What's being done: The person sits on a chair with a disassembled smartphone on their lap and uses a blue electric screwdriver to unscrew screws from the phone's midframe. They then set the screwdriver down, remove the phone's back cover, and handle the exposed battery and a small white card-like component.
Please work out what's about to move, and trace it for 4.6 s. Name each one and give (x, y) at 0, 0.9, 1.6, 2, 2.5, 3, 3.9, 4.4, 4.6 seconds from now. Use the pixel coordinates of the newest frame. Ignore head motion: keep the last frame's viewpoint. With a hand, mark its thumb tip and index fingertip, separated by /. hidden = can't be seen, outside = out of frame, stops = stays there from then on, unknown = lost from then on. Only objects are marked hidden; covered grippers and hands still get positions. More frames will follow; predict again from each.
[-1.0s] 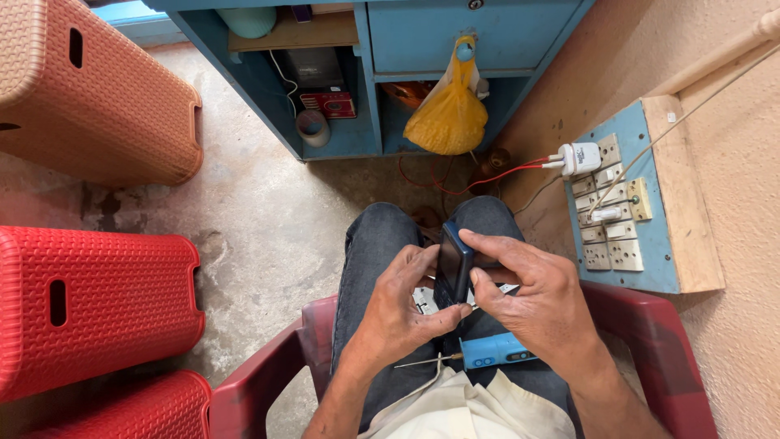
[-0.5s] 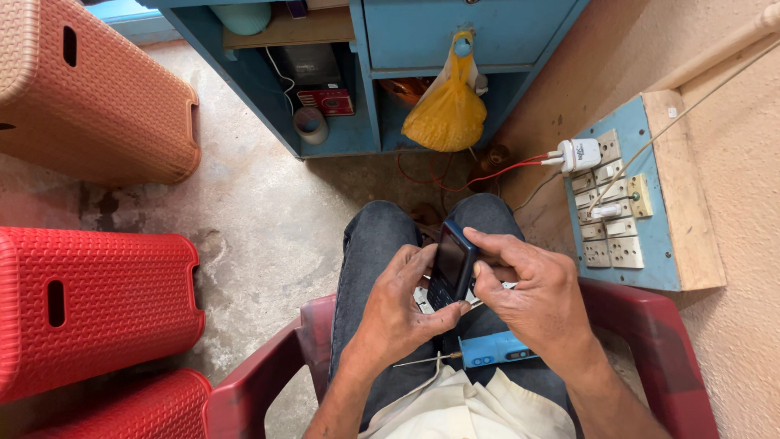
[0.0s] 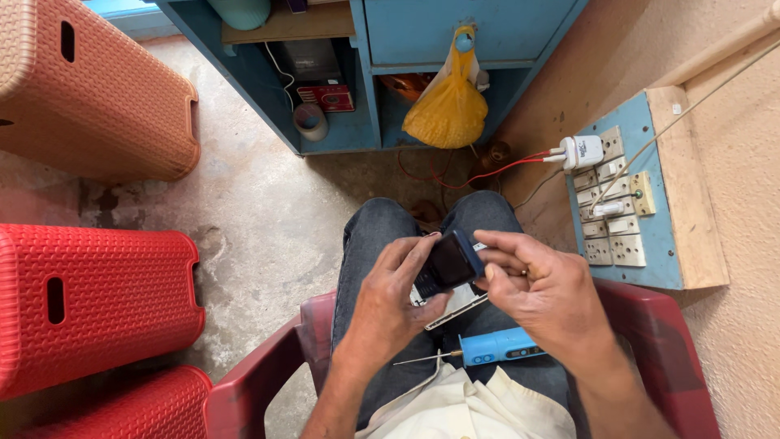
dark blue phone: (445, 265) (464, 294) (459, 290) (459, 274) (450, 277) (421, 270) (424, 266) (419, 262) (410, 260)
dark blue phone back cover: (468, 256) (483, 289) (465, 290) (466, 272) (476, 272) (499, 246) (447, 212) (445, 220) (450, 230)
white and black phone battery: hidden hidden hidden hidden hidden (420, 285) (424, 280) (431, 293) (534, 238)
left hand: (448, 298)/(437, 234) (430, 310)/(461, 255) (451, 319)/(455, 243) (469, 325)/(453, 244) (455, 326)/(445, 247) (393, 247)/(447, 237) (394, 239)/(433, 247) (385, 237)/(435, 254) (365, 237)/(431, 240)
right hand: (490, 274)/(478, 240) (502, 300)/(483, 278) (511, 315)/(486, 269) (476, 309)/(469, 256) (494, 283)/(486, 251) (518, 230)/(520, 192) (439, 263)/(427, 226) (449, 293)/(446, 276) (559, 233)/(550, 215)

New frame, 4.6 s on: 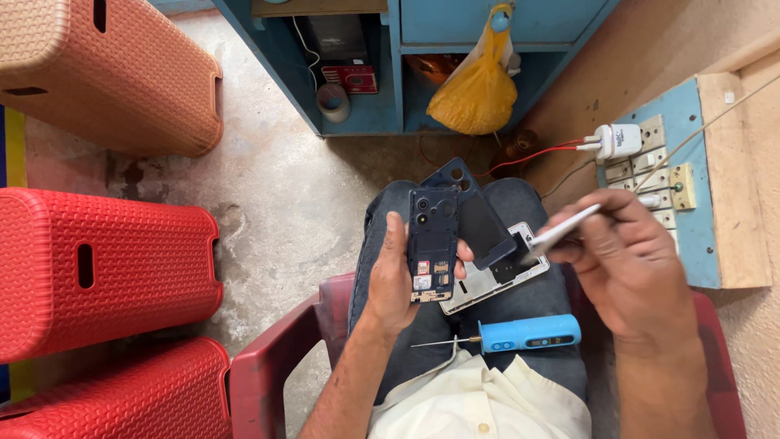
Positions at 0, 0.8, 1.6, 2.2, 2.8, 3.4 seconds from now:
dark blue phone: (433, 244) (419, 241) (410, 239) (406, 239) (394, 225) (437, 157)
dark blue phone back cover: (475, 216) (463, 214) (453, 213) (450, 212) (438, 197) (478, 130)
white and black phone battery: (563, 228) (573, 213) (605, 248) (591, 240) (571, 201) (519, 122)
left hand: (389, 218)/(455, 225) (372, 213)/(441, 216) (362, 214)/(429, 213) (360, 213)/(424, 209) (349, 200)/(411, 196) (383, 124)/(460, 135)
right hand: (591, 223)/(583, 205) (588, 227)/(582, 203) (636, 208)/(573, 193) (642, 206)/(593, 229) (594, 202)/(583, 183) (539, 131)/(538, 97)

